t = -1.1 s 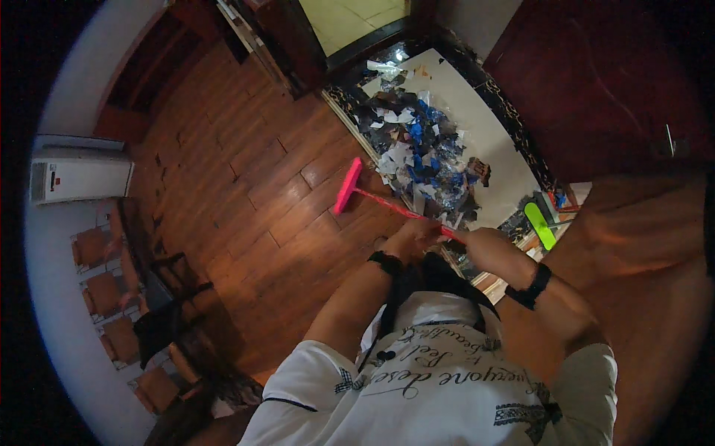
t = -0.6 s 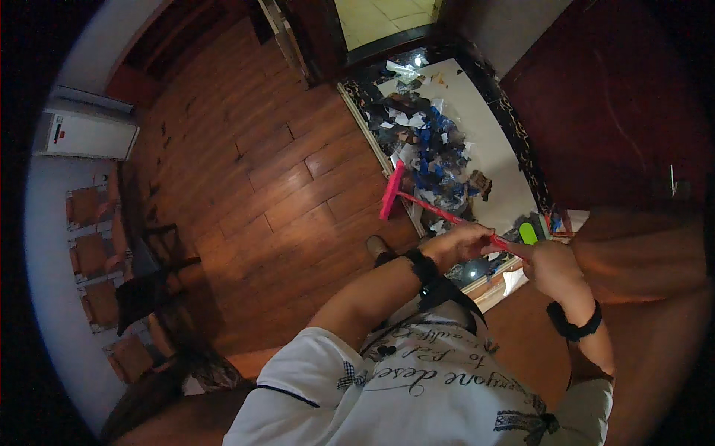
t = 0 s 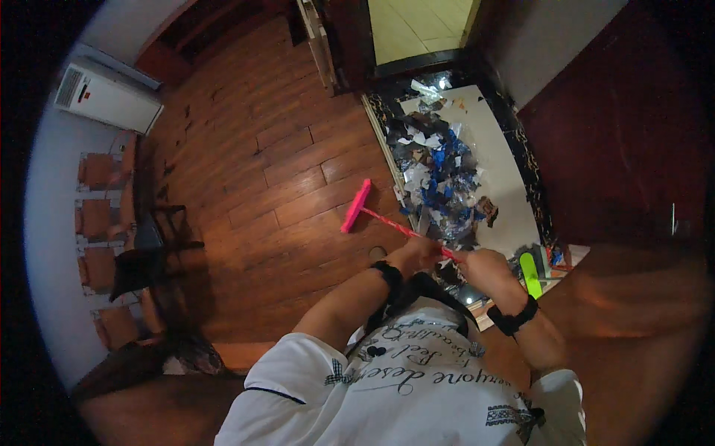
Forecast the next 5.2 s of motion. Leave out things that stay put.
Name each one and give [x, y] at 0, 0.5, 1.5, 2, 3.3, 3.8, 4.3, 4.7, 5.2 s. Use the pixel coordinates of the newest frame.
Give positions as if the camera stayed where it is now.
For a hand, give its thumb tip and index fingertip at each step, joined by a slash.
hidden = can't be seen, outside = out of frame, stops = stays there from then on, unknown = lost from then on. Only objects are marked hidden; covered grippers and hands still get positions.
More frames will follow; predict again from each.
pink broom with red handle: [384, 220] [423, 220] [409, 218] [429, 220] [389, 223] [447, 212] [382, 213] [412, 218] [439, 217]
left hand: [440, 250]/[440, 255] [487, 262]/[485, 254] [472, 255]/[468, 250] [488, 240]/[491, 241] [399, 254]/[403, 246] [445, 244]/[447, 241] [392, 237]/[395, 235] [429, 247]/[429, 243] [448, 248]/[450, 244]
right hand: [465, 264]/[456, 257] [510, 275]/[503, 261] [492, 264]/[483, 252] [514, 273]/[508, 261] [453, 283]/[451, 276] [514, 281]/[512, 272] [451, 264]/[449, 256] [485, 270]/[480, 262] [516, 288]/[516, 277]

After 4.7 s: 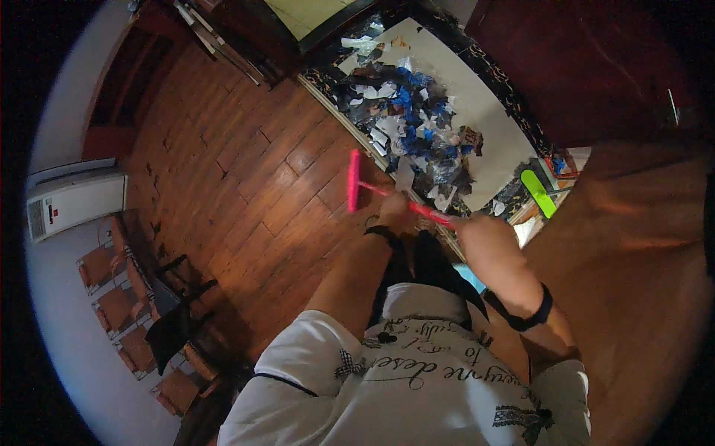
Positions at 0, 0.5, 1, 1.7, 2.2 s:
pink broom with red handle: [378, 191] [402, 183] [371, 203] [383, 202] [390, 214]
left hand: [413, 209]/[413, 205] [433, 205]/[434, 200] [412, 225]/[415, 219] [412, 228]/[412, 222] [423, 234]/[425, 225]
right hand: [470, 233]/[463, 224] [508, 255]/[506, 241] [461, 264]/[459, 253] [474, 266]/[470, 255] [485, 265]/[486, 259]

